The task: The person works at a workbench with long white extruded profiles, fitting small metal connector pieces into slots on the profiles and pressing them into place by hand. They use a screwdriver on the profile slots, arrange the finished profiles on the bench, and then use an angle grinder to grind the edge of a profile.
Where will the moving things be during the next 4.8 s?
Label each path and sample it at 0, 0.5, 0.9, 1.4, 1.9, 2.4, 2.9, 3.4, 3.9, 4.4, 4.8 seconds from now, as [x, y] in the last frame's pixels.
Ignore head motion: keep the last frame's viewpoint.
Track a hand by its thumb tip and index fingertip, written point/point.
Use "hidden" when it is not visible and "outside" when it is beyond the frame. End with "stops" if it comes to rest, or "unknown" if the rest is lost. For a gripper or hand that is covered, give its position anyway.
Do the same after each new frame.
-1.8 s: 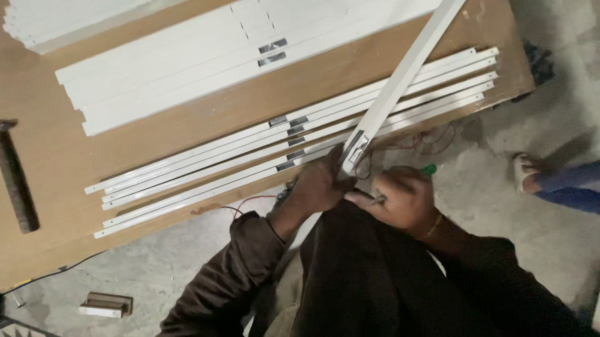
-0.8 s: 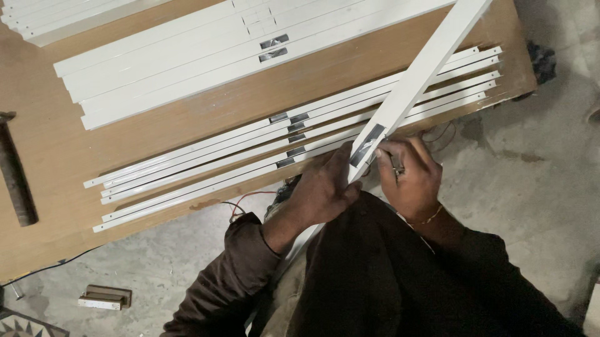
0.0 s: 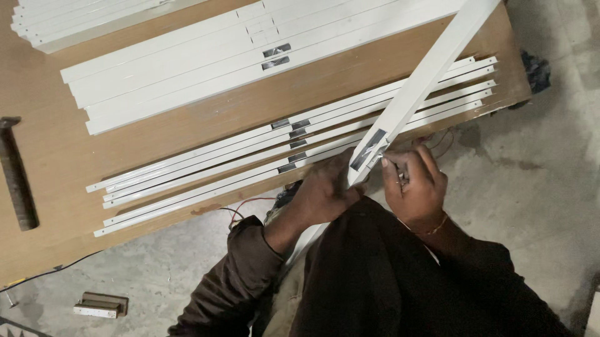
long white slotted profile: [369, 150] [362, 144] [362, 145] [372, 147] [375, 148] [377, 149] [362, 144] [381, 185] [378, 193] [372, 201] [380, 199]
green-handled screwdriver: [403, 178] [402, 182] [414, 186] [416, 173] [406, 169] [408, 178] [455, 192] [425, 179] [448, 172] [445, 182] [448, 177]
left hand: [360, 190]/[352, 145] [355, 183]/[347, 140] [357, 185]/[350, 141] [365, 189]/[354, 141] [365, 188]/[357, 142] [365, 189]/[355, 142] [342, 192]/[354, 142] [374, 213]/[381, 174] [379, 215]/[370, 186] [378, 219]/[370, 190] [370, 210]/[378, 185]
right hand: [384, 156]/[389, 155] [381, 165]/[386, 162] [393, 187]/[391, 173] [384, 154]/[389, 147] [386, 155]/[394, 153] [388, 164]/[398, 163] [435, 187]/[430, 173] [443, 131]/[427, 128] [415, 156]/[413, 146] [404, 167]/[400, 162] [409, 163]/[399, 166]

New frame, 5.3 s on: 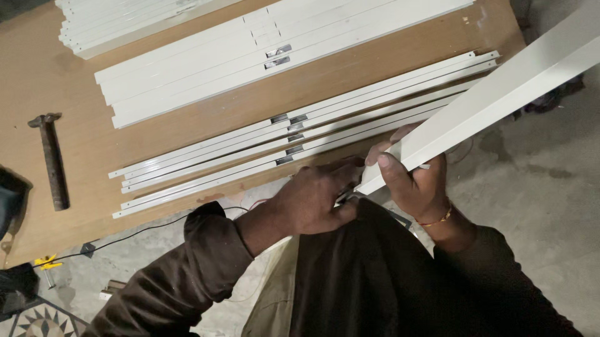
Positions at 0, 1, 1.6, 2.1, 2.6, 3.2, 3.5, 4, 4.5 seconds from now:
long white slotted profile: [356, 187] [362, 181] [358, 185] [351, 187] [354, 185] [363, 181] [350, 147] [287, 102] [286, 109]
green-handled screwdriver: [422, 168] [422, 165] [420, 167] [415, 168] [416, 167] [408, 173] [388, 166] [362, 145] [392, 183]
left hand: [351, 205]/[359, 169] [355, 203]/[358, 180] [352, 201]/[357, 178] [353, 208]/[353, 183] [363, 204]/[354, 188] [338, 207]/[341, 167] [319, 179]/[319, 158] [269, 127]/[272, 111] [285, 124]/[283, 116]
right hand: [382, 156]/[384, 149] [381, 155]/[386, 148] [383, 156]/[383, 153] [374, 157]/[378, 151] [376, 158]/[383, 150] [412, 135]/[408, 138] [403, 116]/[392, 118] [362, 106]/[360, 104] [397, 143]/[389, 145]

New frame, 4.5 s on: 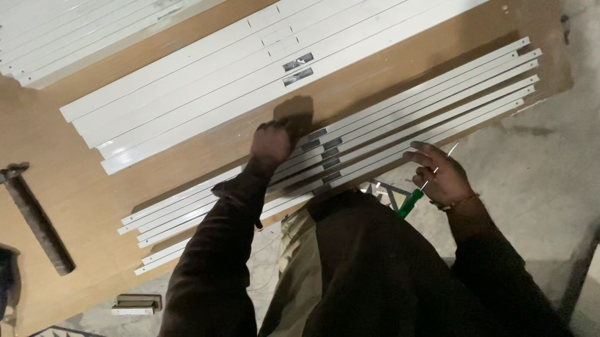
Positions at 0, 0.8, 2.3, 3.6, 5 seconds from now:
long white slotted profile: [298, 76] [303, 76] [408, 215] [401, 197] [404, 195]
green-handled screwdriver: [422, 189] [417, 202] [475, 189] [464, 210] [531, 182]
left hand: [299, 133]/[293, 122] [293, 75]/[289, 62] [397, 233]/[398, 209] [390, 215]/[376, 168] [393, 210]/[381, 168]
right hand: [426, 148]/[414, 147] [403, 199]/[400, 187] [478, 197]/[444, 174] [451, 211]/[443, 201] [484, 178]/[497, 164]

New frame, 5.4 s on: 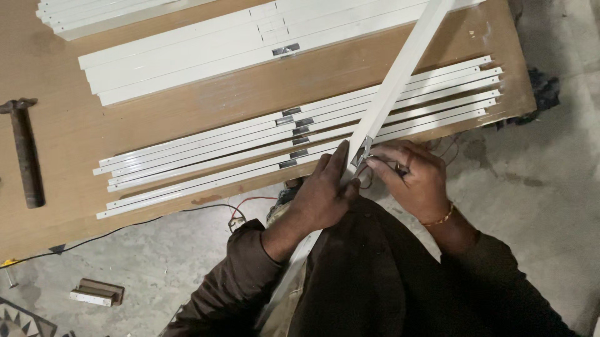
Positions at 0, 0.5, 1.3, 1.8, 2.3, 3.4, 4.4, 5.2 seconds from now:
long white slotted profile: [360, 154] [361, 154] [372, 155] [360, 160] [324, 143] [381, 151] [385, 149] [384, 145]
green-handled screwdriver: [405, 170] [392, 169] [410, 170] [392, 171] [450, 196] [398, 217] [396, 219] [394, 222]
left hand: [356, 184]/[343, 140] [357, 186]/[346, 141] [365, 186]/[357, 140] [352, 188]/[348, 145] [320, 165]/[328, 149] [371, 181]/[373, 147] [375, 180]/[376, 133] [378, 174]/[376, 129]
right hand: [372, 159]/[376, 147] [368, 160]/[373, 156] [381, 158]/[384, 156] [373, 157]/[376, 153] [429, 200]/[435, 185] [387, 191]/[376, 174] [388, 190]/[378, 169] [387, 189]/[373, 171]

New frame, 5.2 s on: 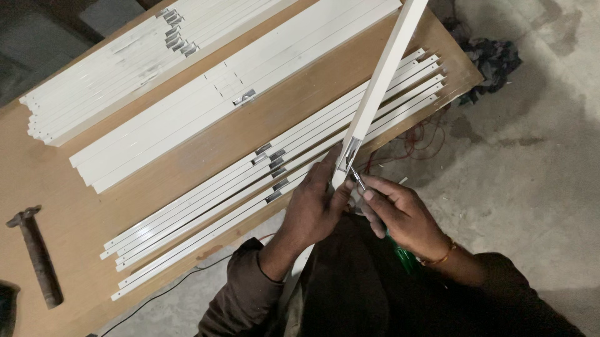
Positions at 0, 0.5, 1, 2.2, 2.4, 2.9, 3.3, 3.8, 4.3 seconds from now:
long white slotted profile: [348, 155] [345, 157] [345, 177] [355, 171] [357, 170] [349, 166] [349, 166] [344, 161] [347, 158]
green-handled screwdriver: [384, 223] [382, 212] [397, 185] [387, 175] [383, 177] [396, 182] [395, 184] [386, 163] [386, 179]
left hand: [351, 183]/[337, 144] [346, 182]/[344, 148] [344, 198]/[357, 185] [356, 204]/[342, 157] [357, 207]/[342, 162] [353, 198]/[332, 156] [357, 197]/[337, 152] [354, 191]/[336, 149] [356, 187]/[339, 146]
right hand: [366, 194]/[351, 181] [366, 194]/[359, 172] [381, 189]/[367, 170] [355, 182]/[368, 174] [359, 181]/[372, 173] [366, 181]/[376, 159] [369, 168]/[374, 161] [361, 158]/[366, 153] [367, 165]/[372, 162]

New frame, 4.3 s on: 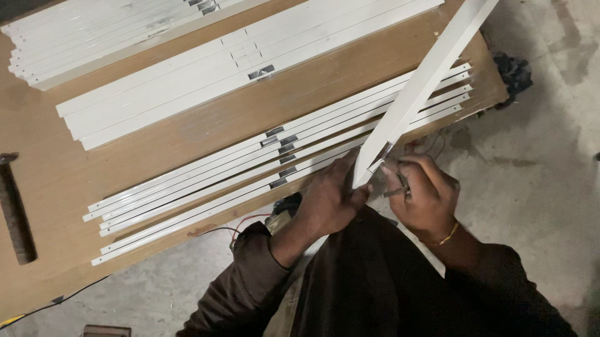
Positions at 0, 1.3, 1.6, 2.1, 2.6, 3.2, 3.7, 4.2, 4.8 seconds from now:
long white slotted profile: [373, 159] [351, 139] [294, 123] [269, 122] [278, 126] stops
long white slotted profile: [261, 72] [261, 72] [261, 72] [261, 72] [261, 72] [264, 74] [301, 142] [353, 187] [379, 212]
green-handled screwdriver: [405, 185] [391, 194] [455, 191] [447, 315] [441, 307] [416, 297] [408, 196] [435, 180] [446, 196]
left hand: [370, 188]/[359, 143] [352, 174]/[343, 134] [288, 161]/[291, 130] [265, 131]/[259, 124] [277, 145]/[282, 134] [266, 84]/[263, 76] [300, 173]/[292, 139] [335, 217]/[337, 180] [357, 235]/[361, 196]
right hand: [387, 168]/[393, 166] [368, 173]/[378, 169] [429, 193]/[436, 185] [424, 268]/[430, 275] [409, 270]/[412, 277] [394, 260]/[389, 266] [393, 196]/[382, 182] [392, 194]/[384, 182] [395, 224]/[402, 201]

